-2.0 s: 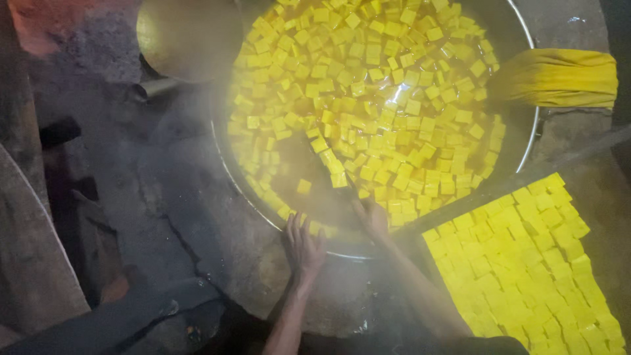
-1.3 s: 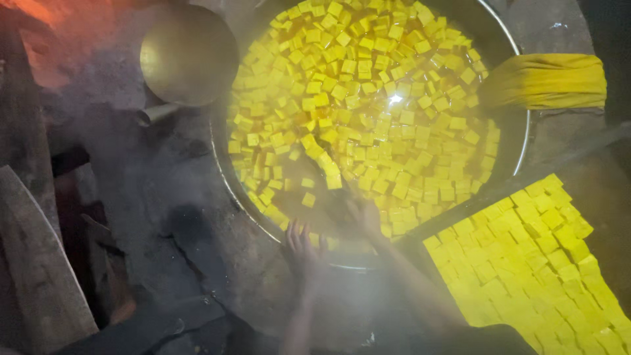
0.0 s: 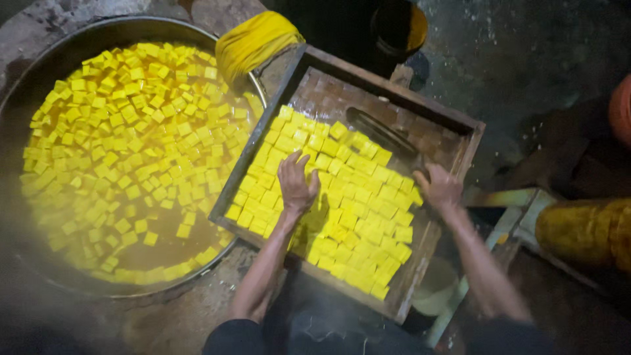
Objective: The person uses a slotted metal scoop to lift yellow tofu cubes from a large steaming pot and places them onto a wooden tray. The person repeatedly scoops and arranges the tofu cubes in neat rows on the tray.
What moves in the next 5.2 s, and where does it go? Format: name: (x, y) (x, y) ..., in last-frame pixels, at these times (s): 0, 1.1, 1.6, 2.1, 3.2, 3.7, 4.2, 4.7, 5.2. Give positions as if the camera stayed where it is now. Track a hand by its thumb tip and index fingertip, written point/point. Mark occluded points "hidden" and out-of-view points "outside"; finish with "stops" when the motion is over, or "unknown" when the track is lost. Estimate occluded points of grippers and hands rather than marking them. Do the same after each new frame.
slotted metal scoop: (392, 141) (192, 201) (188, 224) (144, 213) (124, 216) (350, 176) (442, 180) (470, 196) (478, 231)
bunch of yellow tofu cubes: hidden hidden hidden (115, 202) (97, 211) (336, 166) (414, 170) (409, 174) (410, 179)
left hand: (316, 169)/(307, 152) (185, 252)/(166, 245) (191, 266)/(173, 260) (193, 266)/(176, 261) (195, 266)/(182, 262) (225, 225)/(213, 216) (323, 189)/(318, 175) (423, 193)/(438, 177) (423, 179)/(419, 159)
right hand: (415, 174)/(426, 166) (243, 225)/(247, 224) (200, 236)/(214, 229) (170, 228)/(178, 223) (165, 221)/(172, 220) (380, 208)/(386, 202) (470, 212)/(482, 208) (484, 244)/(489, 243) (482, 280)/(483, 280)

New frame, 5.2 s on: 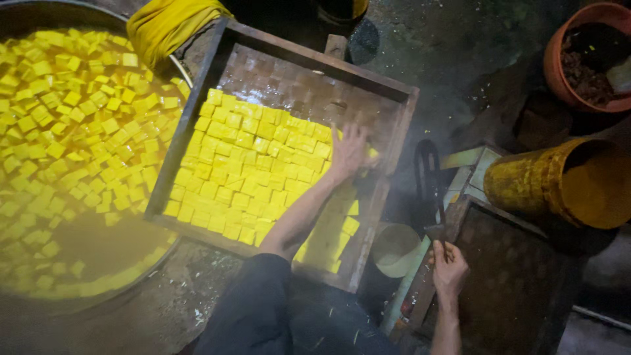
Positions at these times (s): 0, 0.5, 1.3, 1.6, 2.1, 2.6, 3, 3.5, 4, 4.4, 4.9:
slotted metal scoop: (431, 197) (263, 163) (99, 261) (88, 232) (321, 174) (405, 296) (430, 251) (174, 170) (116, 233) (59, 214) (84, 207)
single yellow tofu cube: hidden hidden (58, 264) (42, 225) (307, 130) (422, 271) hidden hidden hidden hidden hidden
bunch of yellow tofu cubes: hidden hidden hidden hidden hidden hidden hidden hidden hidden (34, 196) (55, 191)
left hand: (371, 152)/(365, 132) (198, 222)/(180, 214) (129, 281)/(110, 281) (138, 278)/(120, 275) (157, 222)/(136, 210) (283, 213)/(280, 195) (253, 205)/(243, 188) (132, 261)/(107, 260) (136, 272)/(114, 270) (140, 274)/(121, 271) (144, 272)/(125, 270)
right hand: (437, 244)/(439, 244) (299, 204)/(302, 203) (123, 259)/(139, 252) (128, 238)/(143, 235) (331, 234)/(342, 229) (391, 328)/(383, 335) (414, 282)/(404, 286) (228, 204)/(233, 210) (132, 241)/(151, 240) (75, 225)/(96, 234) (114, 226)/(122, 223)

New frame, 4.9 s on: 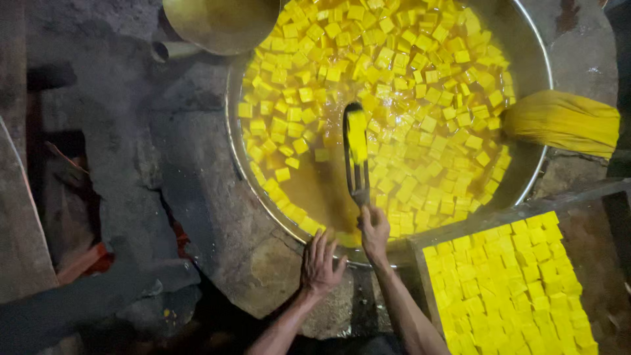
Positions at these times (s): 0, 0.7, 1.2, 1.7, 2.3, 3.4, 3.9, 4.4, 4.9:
slotted metal scoop: (358, 166) (338, 170) (537, 257) (582, 268) (613, 290) (333, 163) (336, 176) (339, 154) (353, 193)
bunch of yellow tofu cubes: (358, 136) (333, 155) (543, 239) (577, 243) (586, 250) hidden hidden hidden hidden
bunch of yellow tofu cubes: hidden hidden hidden hidden hidden hidden (330, 163) (326, 132) (351, 187)
left hand: (344, 258)/(334, 239) (329, 216)/(317, 198) (464, 237)/(472, 216) (567, 232)/(590, 216) (525, 251)/(551, 240) (313, 213)/(305, 197) (315, 208)/(308, 193) (322, 206)/(316, 189) (321, 204)/(314, 188)
right hand: (363, 205)/(362, 203) (349, 209)/(349, 204) (542, 313)/(538, 307) (588, 316)/(594, 315) (589, 335)/(603, 338) (346, 187)/(353, 184) (353, 212)/(354, 213) (349, 169)/(352, 171) (372, 226)/(375, 231)

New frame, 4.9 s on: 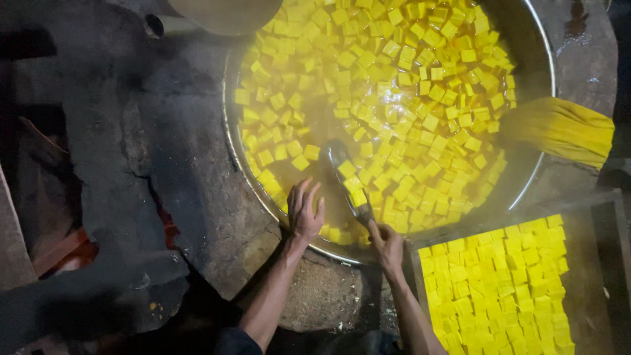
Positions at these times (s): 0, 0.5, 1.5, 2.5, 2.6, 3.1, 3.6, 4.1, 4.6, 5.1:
slotted metal scoop: (353, 189) (324, 153) (582, 326) (602, 316) (561, 269) (347, 217) (312, 181) (341, 179) (370, 186) (367, 166)
bunch of yellow tofu cubes: (352, 183) (318, 140) (577, 302) hidden hidden hidden hidden hidden hidden hidden
bunch of yellow tofu cubes: hidden hidden hidden hidden hidden hidden (293, 159) (333, 152) (368, 173) (366, 136)
left hand: (322, 199)/(317, 183) (318, 205)/(314, 189) (576, 287)/(599, 278) (489, 278)/(502, 268) (454, 268)/(461, 255) (336, 246)/(334, 232) (324, 232)/(319, 218) (329, 226)/(324, 213) (335, 224)/(333, 212) (330, 222)/(327, 211)
right hand: (371, 224)/(372, 228) (345, 193)/(345, 194) outside outside (532, 334)/(530, 325) (366, 246)/(371, 248) (341, 217)/(343, 212) (350, 205)/(353, 204) (374, 226)/(371, 227) (372, 184)/(372, 190)

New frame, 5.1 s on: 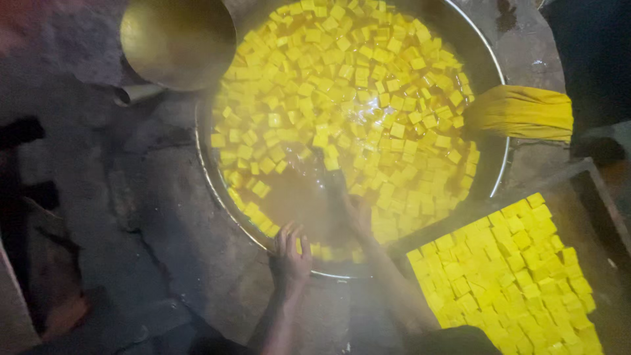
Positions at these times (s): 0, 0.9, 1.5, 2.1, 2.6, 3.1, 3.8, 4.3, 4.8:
slotted metal scoop: (336, 177) (609, 354) outside outside (546, 300) (336, 218) (330, 185) (332, 169) (332, 220)
bunch of yellow tofu cubes: (327, 150) (615, 330) (626, 354) (603, 342) hidden hidden hidden hidden hidden
bunch of yellow tofu cubes: hidden hidden hidden hidden hidden hidden (327, 160) (326, 146) (320, 208)
left hand: (304, 238)/(300, 227) (435, 276)/(443, 267) (594, 317)/(615, 306) (606, 297)/(624, 292) (483, 299)/(486, 278) (321, 257)/(310, 241) (327, 264)/(313, 245) stops
right hand: (343, 194)/(347, 200) outside outside outside outside (356, 247)/(363, 248) (337, 209)/(337, 218) (339, 207)/(339, 207) (348, 243)/(358, 240)

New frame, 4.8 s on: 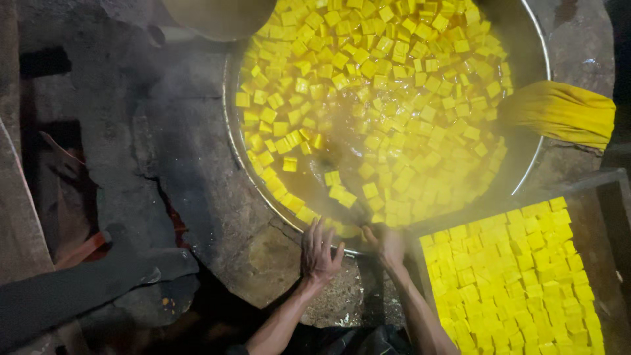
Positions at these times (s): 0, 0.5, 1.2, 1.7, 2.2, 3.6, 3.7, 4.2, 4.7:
slotted metal scoop: (350, 202) (336, 181) (507, 217) (626, 268) (624, 320) (352, 198) (355, 193) (328, 146) (349, 177)
bunch of yellow tofu cubes: (340, 189) (322, 167) (505, 192) (577, 224) (593, 241) hidden hidden hidden hidden
left hand: (342, 246)/(332, 228) (340, 246)/(330, 228) (364, 228)/(359, 212) (567, 218)/(593, 207) (595, 220)/(615, 219) (341, 223)/(329, 201) (341, 223)/(328, 202) (341, 225)/(329, 205) (336, 223)/(328, 205)
right hand: (364, 227)/(373, 226) (343, 197)/(347, 193) (523, 274)/(523, 268) (619, 309)/(629, 314) outside (370, 227)/(374, 230) (367, 217)/(372, 223) (341, 166)/(348, 165) (367, 219)/(373, 214)

